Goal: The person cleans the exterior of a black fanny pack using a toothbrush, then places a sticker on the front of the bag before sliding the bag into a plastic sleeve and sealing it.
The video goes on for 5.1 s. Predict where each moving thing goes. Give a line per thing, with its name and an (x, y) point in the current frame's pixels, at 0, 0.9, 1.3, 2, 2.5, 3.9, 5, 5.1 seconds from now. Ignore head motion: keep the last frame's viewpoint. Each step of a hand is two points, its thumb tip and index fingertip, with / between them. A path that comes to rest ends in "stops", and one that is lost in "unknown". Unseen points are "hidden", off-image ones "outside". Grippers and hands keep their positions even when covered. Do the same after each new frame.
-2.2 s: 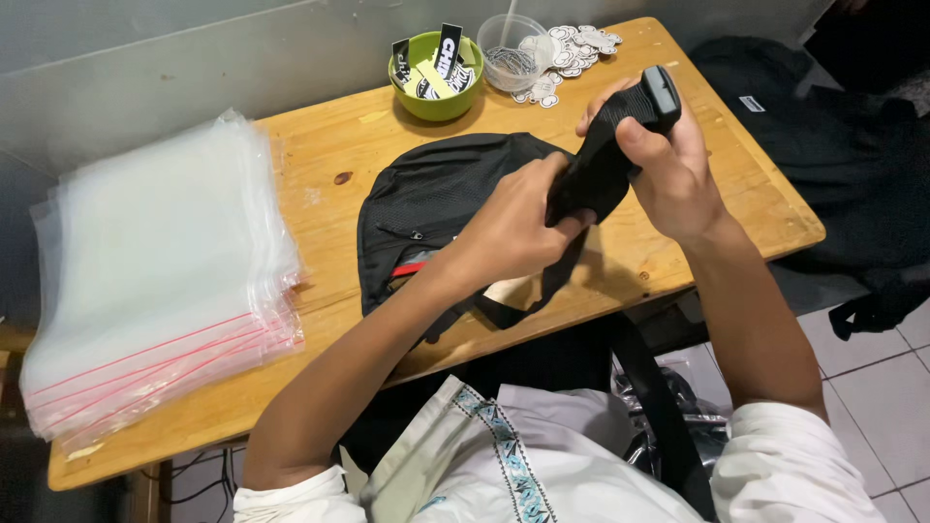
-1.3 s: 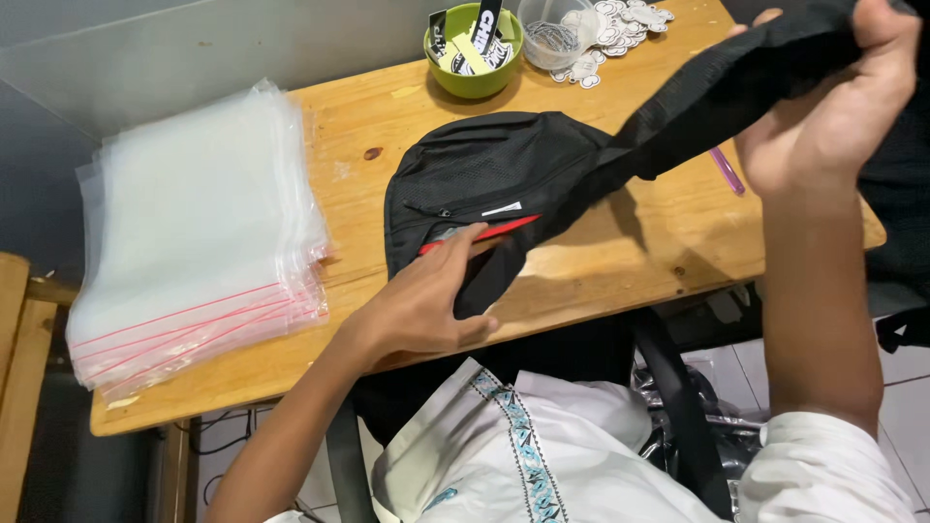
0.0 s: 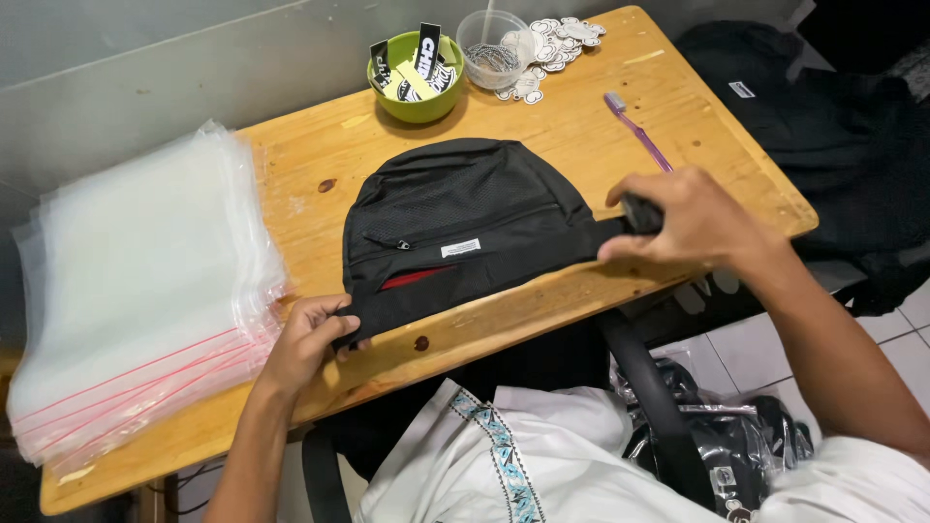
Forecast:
black fanny pack: (458, 221) (454, 214) (477, 221) (458, 214) (486, 202) (490, 208) (485, 215) (476, 216)
left hand: (362, 319)/(353, 337) (394, 319)/(389, 337) (400, 325)/(393, 346) (451, 286)/(440, 272) (430, 257)/(446, 260) (396, 277)/(387, 263) (385, 264)/(385, 254) (389, 289)/(379, 232)
right hand: (607, 258)/(614, 210) (625, 204)/(618, 167) (520, 311)/(516, 268) (563, 242)/(562, 197) (522, 241)/(503, 220) (500, 276)/(529, 263) (588, 273)/(583, 262) (528, 300)/(558, 273)

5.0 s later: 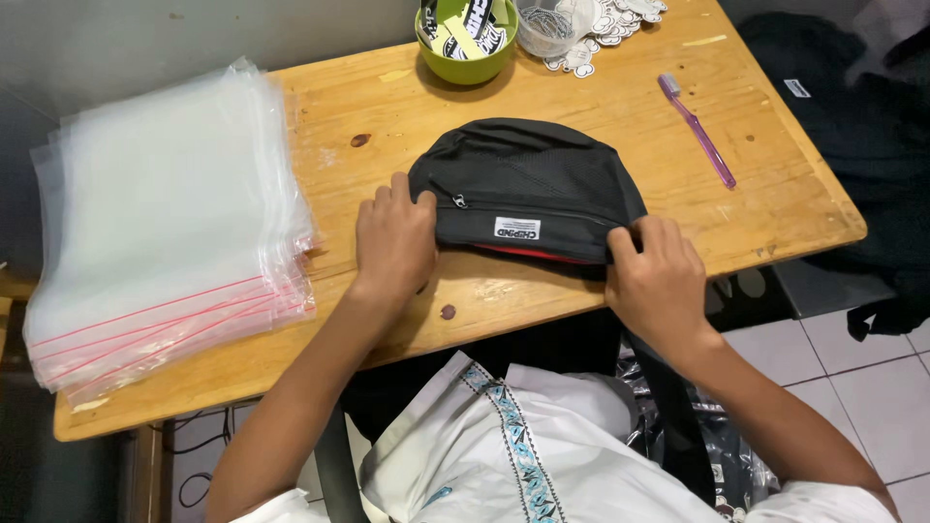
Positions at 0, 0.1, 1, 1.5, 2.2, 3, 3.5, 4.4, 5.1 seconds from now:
black fanny pack: (526, 189) (517, 189) (501, 222) (512, 216) (524, 222) (525, 222) (523, 217) (515, 211) (514, 208)
left hand: (415, 229)/(417, 218) (415, 256)/(412, 196) (498, 264)/(476, 185) (515, 244)/(513, 184) (511, 260)/(519, 203) (507, 259)/(515, 205) (489, 254)/(507, 210) (537, 297)/(540, 274) (543, 297)/(496, 228)
right hand: (625, 260)/(623, 248) (563, 281)/(597, 257) (515, 264)/(516, 195) (525, 244)/(509, 189) (563, 119)/(564, 133) (590, 170)/(593, 184) (618, 218)/(596, 201) (597, 251)/(593, 236) (600, 239)/(594, 239)

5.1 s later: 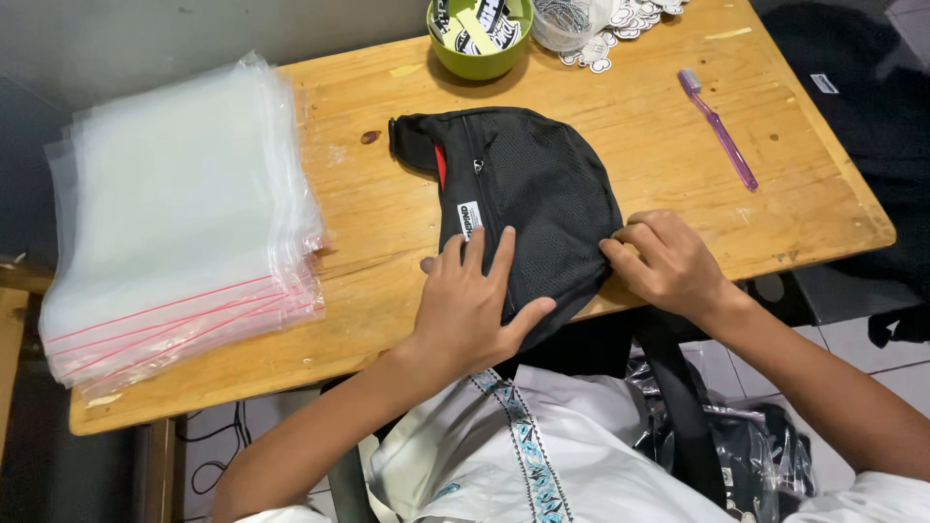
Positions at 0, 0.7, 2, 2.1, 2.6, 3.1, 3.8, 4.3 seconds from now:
black fanny pack: (526, 211) (531, 228) (519, 235) (520, 232) (514, 229) (510, 228) (515, 224) (519, 234)
purple toothbrush: (718, 129) (703, 110) (480, 147) (479, 149) (517, 253) (513, 245) (527, 126) (598, 164)
left hand: (554, 303)/(507, 232) (466, 173)/(443, 180) (427, 185)/(428, 147) (425, 185)/(431, 155) (422, 189)/(432, 159) (419, 184)/(428, 156) (490, 218)/(504, 186) (505, 231)/(520, 202)
right hand: (615, 243)/(608, 243) (726, 140)/(733, 114) (503, 157)/(502, 159) (504, 157)/(503, 163) (551, 245)/(535, 249) (549, 249)/(541, 245) (552, 140)/(537, 122) (621, 172)/(614, 173)

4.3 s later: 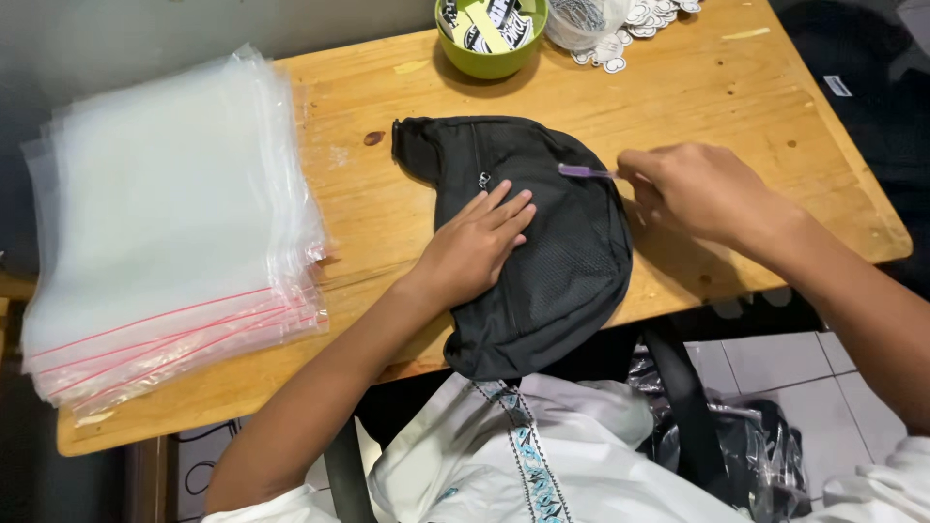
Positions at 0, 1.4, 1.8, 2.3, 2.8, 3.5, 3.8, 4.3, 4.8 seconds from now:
black fanny pack: (532, 244) (531, 240) (532, 243) (532, 239) (533, 242) (530, 228) (525, 223) (511, 213) (545, 215)
purple toothbrush: (618, 174) (672, 200) (650, 163) (594, 149) (677, 290) (682, 298) (654, 275) (654, 248) (665, 162)
left hand: (518, 241)/(533, 210) (516, 240)/(535, 212) (516, 241)/(536, 214) (520, 239)/(540, 208) (516, 241)/(536, 215) (600, 275)/(582, 274) (594, 259)/(572, 273) (591, 245)/(568, 264) (611, 272)/(589, 286)
right hand: (641, 182)/(632, 182) (713, 215)/(709, 210) (671, 176)/(677, 178) (613, 163)/(608, 147) (708, 297)/(709, 303) (716, 316)/(708, 306) (677, 289)/(679, 284) (669, 267)/(687, 253) (678, 181)/(686, 180)

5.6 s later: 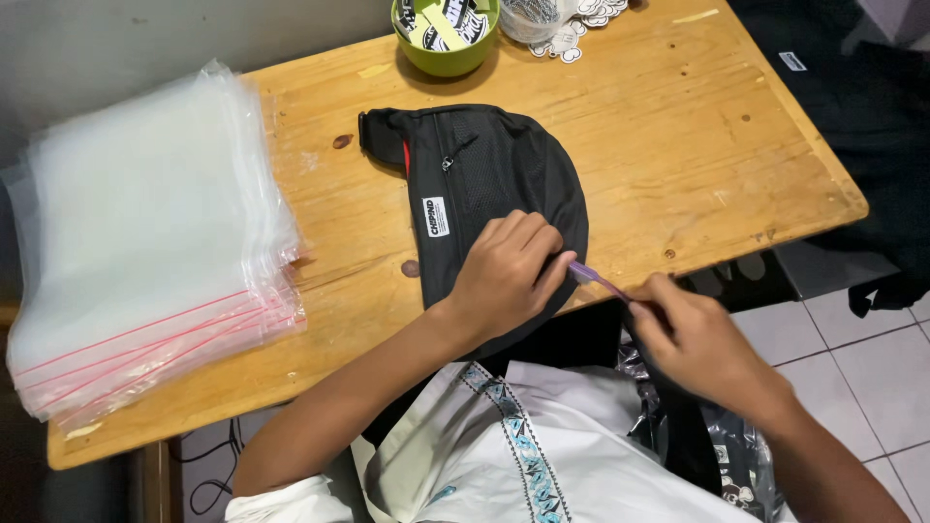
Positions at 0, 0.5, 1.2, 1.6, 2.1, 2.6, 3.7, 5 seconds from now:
black fanny pack: (494, 206) (493, 205) (497, 213) (495, 228) (500, 231) (489, 128) (487, 226) (491, 224)
purple toothbrush: (618, 292) (564, 225) (602, 243) (596, 265) (617, 258) (665, 50) (482, 171) (483, 187)
left hand: (572, 252)/(548, 259) (576, 273)/(562, 266) (574, 325)/(570, 271) (467, 281)/(451, 223) (431, 260)/(450, 227) (420, 161)/(401, 180) (419, 192)/(405, 209) (420, 198)/(408, 211)
right hand: (637, 312)/(639, 312) (581, 243)/(546, 215) (600, 251)/(602, 239) (570, 262)/(576, 247) (617, 222)/(590, 220) (608, 80)/(606, 83) (457, 178)/(462, 135) (506, 191)/(504, 188)

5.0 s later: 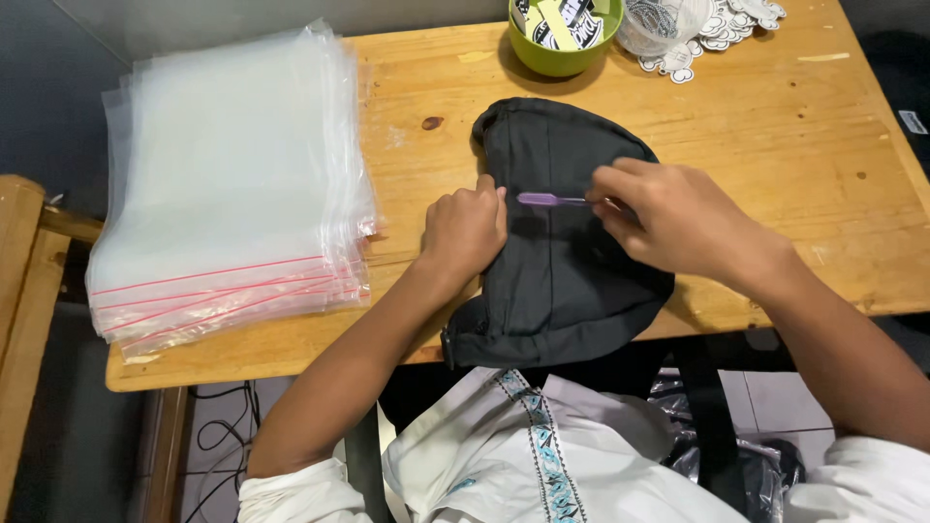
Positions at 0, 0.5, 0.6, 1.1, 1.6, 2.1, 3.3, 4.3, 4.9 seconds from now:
purple toothbrush: (581, 200) (563, 118) (595, 83) (621, 130) (707, 266) (628, 323) (672, 230) (591, 386) (565, 269)
left hand: (500, 196)/(484, 207) (501, 202)/(484, 205) (500, 203)/(484, 207) (578, 246)/(590, 195) (578, 245)/(591, 194) (577, 243)/(588, 195) (573, 249)/(588, 197) (522, 189)/(525, 145) (493, 187)/(509, 133)
right hand: (605, 209)/(604, 206) (586, 116)/(583, 124) (613, 93)/(608, 84) (637, 134)/(630, 136) (732, 292)/(732, 288) (648, 328)/(652, 324) (699, 247)/(688, 240) (615, 376)/(617, 381) (589, 278)/(586, 269)

